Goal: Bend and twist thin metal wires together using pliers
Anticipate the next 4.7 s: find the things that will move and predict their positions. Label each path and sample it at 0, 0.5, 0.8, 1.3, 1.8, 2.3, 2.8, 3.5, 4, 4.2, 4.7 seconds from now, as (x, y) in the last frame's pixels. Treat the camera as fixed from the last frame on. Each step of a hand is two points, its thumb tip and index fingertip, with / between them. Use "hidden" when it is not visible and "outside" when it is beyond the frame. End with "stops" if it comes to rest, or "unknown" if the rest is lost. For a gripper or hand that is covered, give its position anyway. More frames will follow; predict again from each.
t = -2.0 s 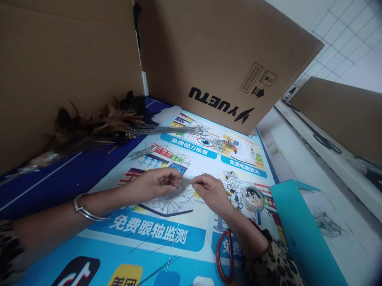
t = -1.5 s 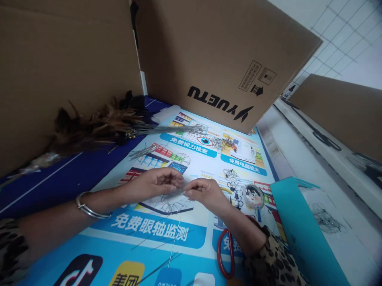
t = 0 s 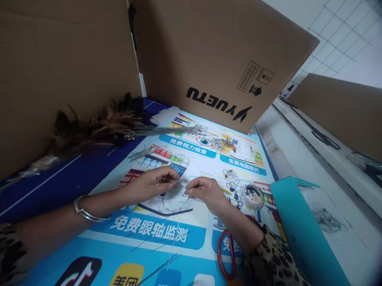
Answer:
left hand: (175, 184)/(179, 180) (176, 189)/(180, 185) (173, 185)/(177, 184) (170, 179)/(171, 178) (170, 179)/(171, 180) (172, 181)/(173, 180) (174, 187)/(178, 183) (177, 191)/(179, 193) (178, 191)/(183, 191) (177, 191)/(178, 195) (175, 185)/(173, 186)
right hand: (187, 193)/(187, 188) (188, 192)/(187, 189) (189, 190)/(188, 187) (194, 190)/(186, 189) (177, 201)/(178, 195) (187, 190)/(187, 191) (188, 189)/(184, 188) (186, 192)/(183, 191) (183, 193)/(185, 189) (183, 192)/(182, 190) (181, 196)/(183, 192)

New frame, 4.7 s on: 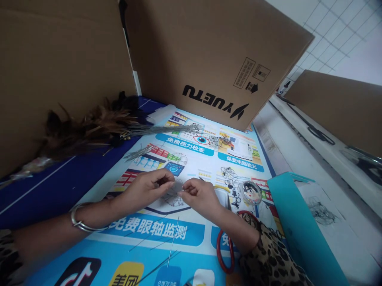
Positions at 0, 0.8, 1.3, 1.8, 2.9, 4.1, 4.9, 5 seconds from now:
thin bent metal wire piece: (178, 186) (181, 185) (180, 184) (178, 184) (170, 171) stops
left hand: (173, 183)/(171, 185) (173, 185)/(182, 183) (172, 186)/(178, 184) (172, 182)/(173, 183) (168, 168)/(167, 168) (169, 173)/(169, 175) stops
right hand: (179, 194)/(181, 191) (185, 189)/(184, 197) (186, 190)/(182, 194) (185, 187)/(178, 189) (185, 200)/(187, 200) (196, 193)/(195, 194) (191, 198)/(190, 200) (190, 199)/(190, 199)

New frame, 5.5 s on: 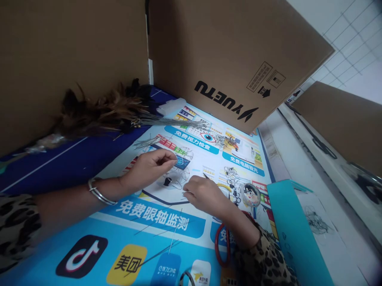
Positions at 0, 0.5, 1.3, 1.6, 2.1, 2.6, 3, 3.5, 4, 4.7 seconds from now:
thin bent metal wire piece: (178, 163) (177, 163) (178, 163) (180, 164) (184, 172) (190, 181) stops
left hand: (176, 161)/(175, 161) (175, 160)/(174, 161) (176, 162)/(175, 162) (176, 163)/(175, 164) (178, 171)/(180, 172) (184, 182)/(185, 186) (183, 183)/(185, 185) (184, 183)/(188, 186) (182, 183)/(183, 188) (182, 180)/(180, 185)
right hand: (187, 192)/(189, 195) (189, 190)/(188, 191) (196, 184)/(194, 183) (198, 177)/(190, 176) (203, 173)/(194, 172) (199, 183)/(194, 182) (199, 184)/(193, 185) (197, 185)/(191, 183) (198, 179)/(191, 177) (199, 180)/(194, 179)

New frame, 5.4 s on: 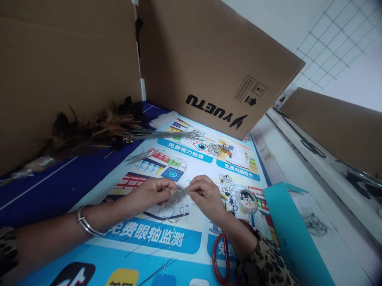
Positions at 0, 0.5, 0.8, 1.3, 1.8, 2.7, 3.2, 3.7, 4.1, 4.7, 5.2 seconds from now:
yellow-handled pliers: (203, 199) (203, 199) (203, 199) (203, 199) (203, 199) (206, 194) (206, 194) (213, 184) (206, 194) (195, 198) (193, 201)
thin bent metal wire piece: (181, 191) (179, 190) (181, 194) (184, 198) (185, 199) (179, 199) (179, 194) (179, 194) (179, 193) (178, 195) (178, 198)
left hand: (175, 193)/(173, 197) (176, 189)/(174, 192) (178, 193)/(175, 199) (178, 199)/(179, 205) (178, 202)/(182, 205) (177, 198)/(177, 202) (176, 190)/(175, 194) (175, 191)/(174, 197) (175, 190)/(175, 195) (175, 194)/(176, 198) (177, 197)/(174, 203)
right hand: (189, 191)/(186, 191) (197, 196)/(194, 198) (194, 198)/(189, 189) (191, 194)/(191, 197) (190, 195)/(190, 198) (197, 197)/(200, 187) (207, 196)/(205, 190) (214, 188)/(213, 177) (200, 195)/(200, 188) (193, 203)/(197, 197) (190, 206)/(196, 201)

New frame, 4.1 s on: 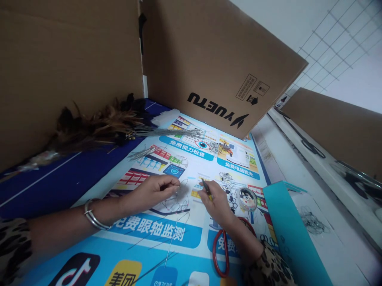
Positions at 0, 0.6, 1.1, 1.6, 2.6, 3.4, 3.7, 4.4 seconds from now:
yellow-handled pliers: (208, 190) (198, 195) (196, 198) stops
thin bent metal wire piece: (181, 189) (180, 192) (179, 195) stops
left hand: (177, 187)/(177, 191) (177, 190)/(177, 194) (178, 193)/(176, 199) stops
right hand: (201, 192)/(201, 185) (194, 200)/(198, 194) (191, 202)/(197, 197) (190, 204)/(198, 202) (191, 205)/(198, 201) (190, 205)/(198, 204) (190, 205)/(198, 203) (190, 205)/(195, 204)

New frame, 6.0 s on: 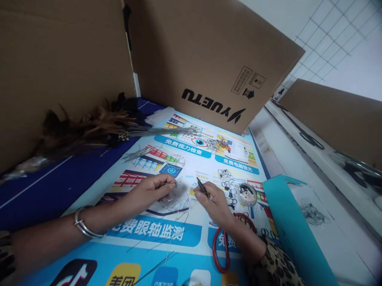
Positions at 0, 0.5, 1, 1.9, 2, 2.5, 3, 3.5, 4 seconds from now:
yellow-handled pliers: (204, 190) (202, 191) (200, 193) (197, 195) stops
thin bent metal wire piece: (177, 188) (184, 193) (185, 197) (184, 200) (184, 200) (184, 201) (183, 202) (183, 201) (182, 200)
left hand: (177, 185)/(174, 190) (180, 192)/(176, 195) (181, 195)/(179, 200) (182, 195)/(180, 200) (182, 196)/(180, 200) (180, 196)/(177, 204) (180, 200)/(175, 209) (179, 199)/(175, 206) (178, 196)/(174, 204)
right hand: (197, 193)/(195, 194) (195, 195)/(194, 198) (193, 198)/(192, 201) (189, 200)/(187, 199) (189, 201)/(188, 202) (190, 200)/(191, 205) (190, 201)/(190, 205) (190, 200)/(191, 205) (186, 205)/(184, 199)

